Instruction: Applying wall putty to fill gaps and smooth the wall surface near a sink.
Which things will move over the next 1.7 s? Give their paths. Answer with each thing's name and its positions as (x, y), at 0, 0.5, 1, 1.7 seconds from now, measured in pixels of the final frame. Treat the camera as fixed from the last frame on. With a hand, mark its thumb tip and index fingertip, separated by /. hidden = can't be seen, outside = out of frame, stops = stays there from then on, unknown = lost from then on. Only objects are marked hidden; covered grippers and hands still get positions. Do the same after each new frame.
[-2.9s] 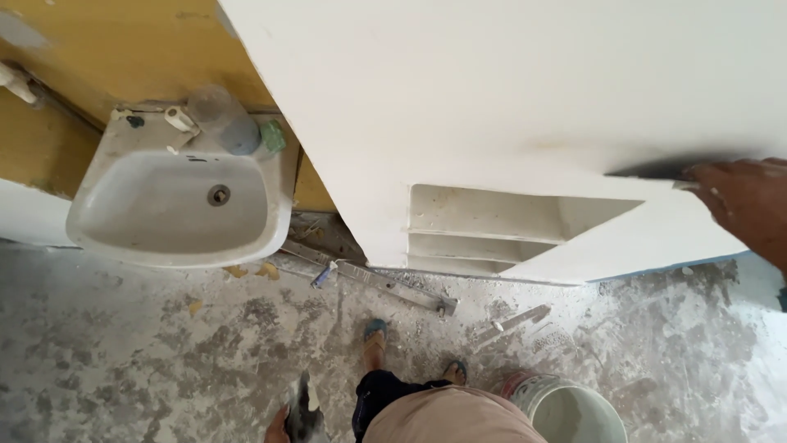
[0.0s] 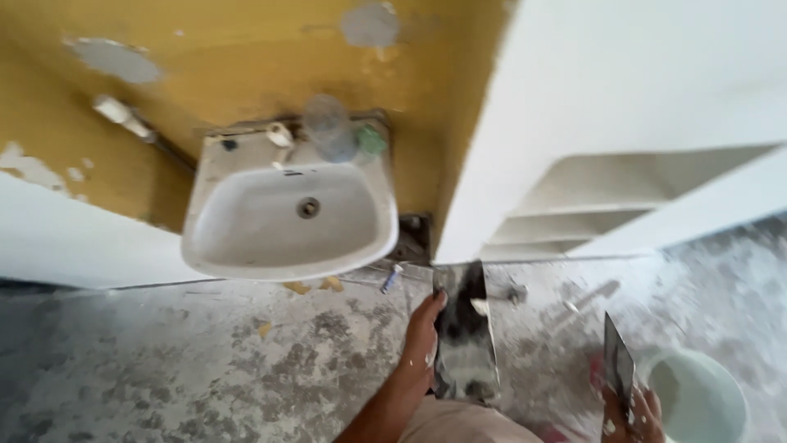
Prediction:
steel putty blade with white-crusted edges: (619, 363) (494, 435) (610, 303) (509, 414)
dark rectangular steel putty blade: (464, 330) (530, 330) (537, 369) (470, 313)
left hand: (446, 296)/(446, 292) (536, 329)/(575, 344) (537, 346)/(571, 344) (476, 304)/(497, 294)
right hand: (598, 409)/(602, 404) outside/(512, 440) (619, 338)/(620, 323) (541, 442)/(529, 398)

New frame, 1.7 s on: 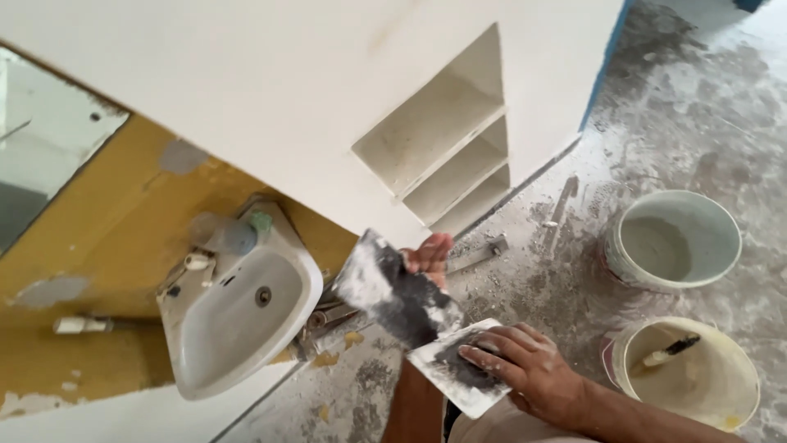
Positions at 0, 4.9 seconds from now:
steel putty blade with white-crusted edges: (462, 365) (533, 211)
dark rectangular steel putty blade: (396, 292) (546, 131)
left hand: (396, 282)/(415, 268) (587, 203)/(585, 209)
right hand: (509, 382)/(466, 344) (706, 195)/(714, 175)

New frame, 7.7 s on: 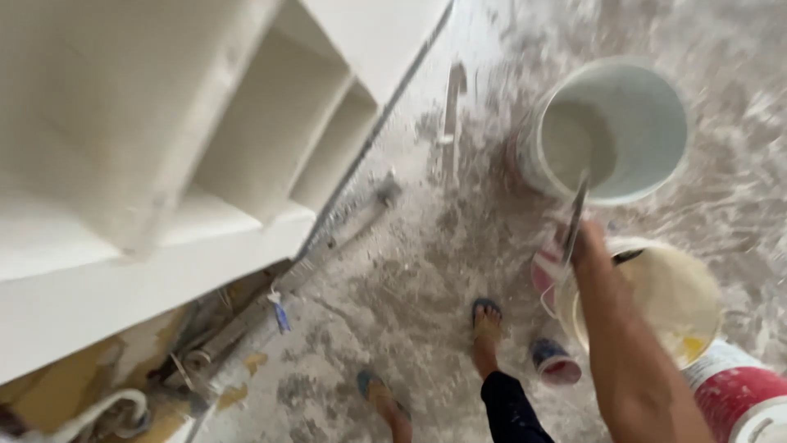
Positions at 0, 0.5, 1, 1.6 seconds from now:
steel putty blade with white-crusted edges: (575, 219) (628, 133) (515, 343) (511, 300)
dark rectangular steel putty blade: hidden hidden (410, 438) (430, 327)
white putty bucket with red print: (603, 133) (635, 89) (498, 255) (528, 256)
right hand: (569, 211)/(561, 212) (634, 114)/(614, 114) (524, 317)/(519, 321) (518, 286)/(518, 274)

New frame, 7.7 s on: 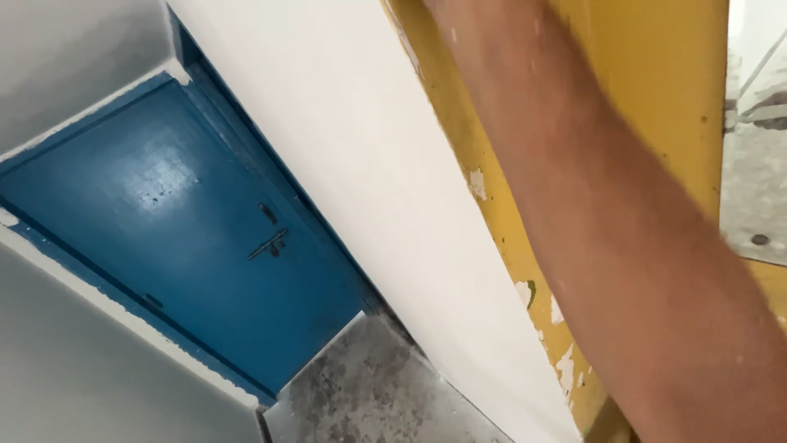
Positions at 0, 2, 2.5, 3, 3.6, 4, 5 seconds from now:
steel putty blade with white-crusted edges: hidden (602, 308) (649, 348) outside outside outside (664, 369)
right hand: outside (614, 289)/(622, 280) (647, 350)/(644, 342) outside outside outside (665, 365)/(668, 369)

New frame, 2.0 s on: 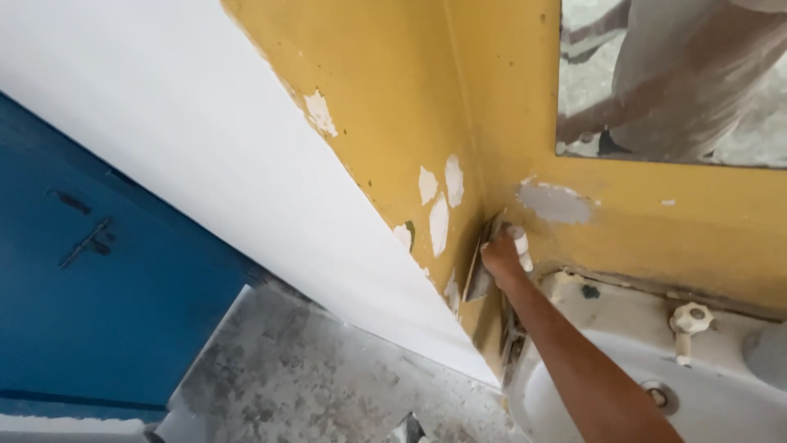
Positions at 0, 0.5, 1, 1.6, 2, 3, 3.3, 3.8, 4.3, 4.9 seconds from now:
steel putty blade with white-crusted edges: (481, 262) (522, 289) (592, 432) (590, 433) (578, 398) (535, 308) (533, 269) (573, 334) (542, 303) (517, 277)
dark rectangular steel putty blade: hidden hidden outside (474, 415) (532, 392) outside outside outside outside outside
right hand: (487, 243)/(493, 232) (521, 292)/(517, 285) (594, 408)/(590, 414) (597, 418)/(588, 410) (583, 389)/(572, 375) (535, 304)/(538, 307) (530, 266)/(529, 267) (588, 327)/(581, 327) (548, 318)/(548, 308) (512, 288)/(512, 284)

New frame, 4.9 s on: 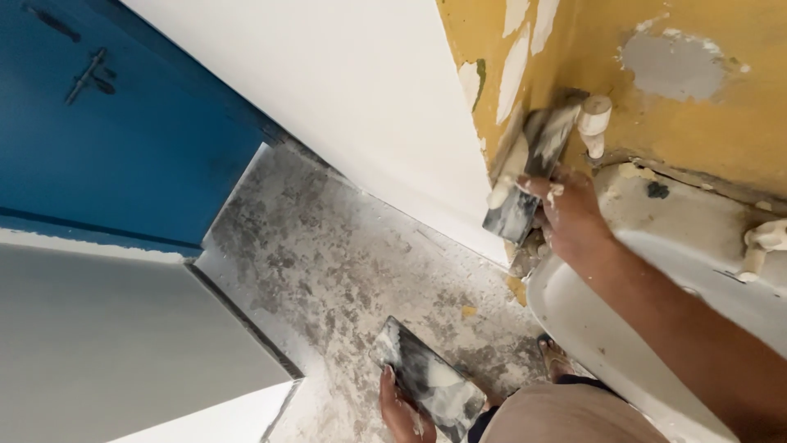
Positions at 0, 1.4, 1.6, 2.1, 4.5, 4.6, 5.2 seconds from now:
steel putty blade with white-crusted edges: (532, 171) (557, 262) (530, 273) (583, 74) (547, 56) (490, 9) (485, 185)
dark rectangular steel putty blade: (429, 379) (443, 274) (467, 271) hidden hidden hidden hidden
left hand: (386, 369)/(397, 357) (416, 295)/(426, 292) (458, 304)/(460, 304) unknown
right hand: (524, 183)/(525, 179) (571, 286)/(565, 282) (538, 285)/(530, 266) (583, 96)/(594, 62) (549, 81)/(538, 37) (512, 24)/outside (505, 202)/(482, 175)

